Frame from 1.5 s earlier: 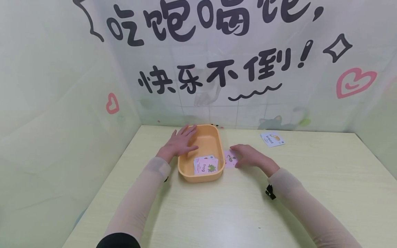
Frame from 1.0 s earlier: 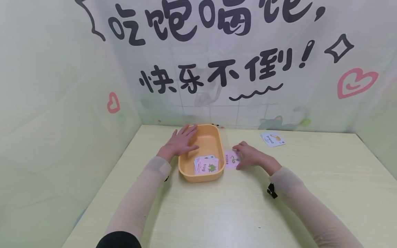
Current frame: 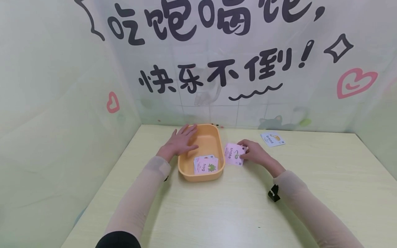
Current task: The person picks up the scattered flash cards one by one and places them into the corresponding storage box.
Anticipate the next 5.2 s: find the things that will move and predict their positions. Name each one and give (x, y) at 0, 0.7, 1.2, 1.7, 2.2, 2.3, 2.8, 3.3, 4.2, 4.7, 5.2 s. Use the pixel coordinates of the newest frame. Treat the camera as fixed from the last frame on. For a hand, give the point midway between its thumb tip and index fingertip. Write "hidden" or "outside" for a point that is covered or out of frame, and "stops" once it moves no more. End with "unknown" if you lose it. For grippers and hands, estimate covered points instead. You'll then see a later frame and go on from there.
pink snake flash card: (234, 154) (235, 144) (232, 136) (220, 146) (215, 153) (215, 153) (214, 155) (215, 155) (207, 161) stops
right hand: (233, 151) (235, 142) (233, 135) (221, 142) (216, 147) (215, 147) (213, 148) (213, 149) (215, 147) (218, 146) (226, 144)

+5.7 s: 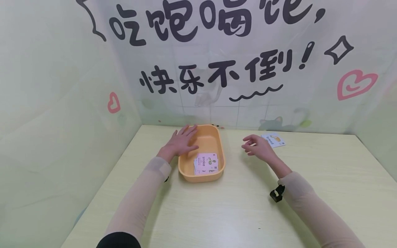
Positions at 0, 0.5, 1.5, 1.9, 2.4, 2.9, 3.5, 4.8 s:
light blue bread flash card: (273, 140) (273, 140) (273, 140) (272, 140) (272, 139) (274, 142) (272, 142) (259, 137)
right hand: (237, 143) (248, 141) (267, 134) (269, 134) (271, 140) (271, 146) (272, 142) (259, 136)

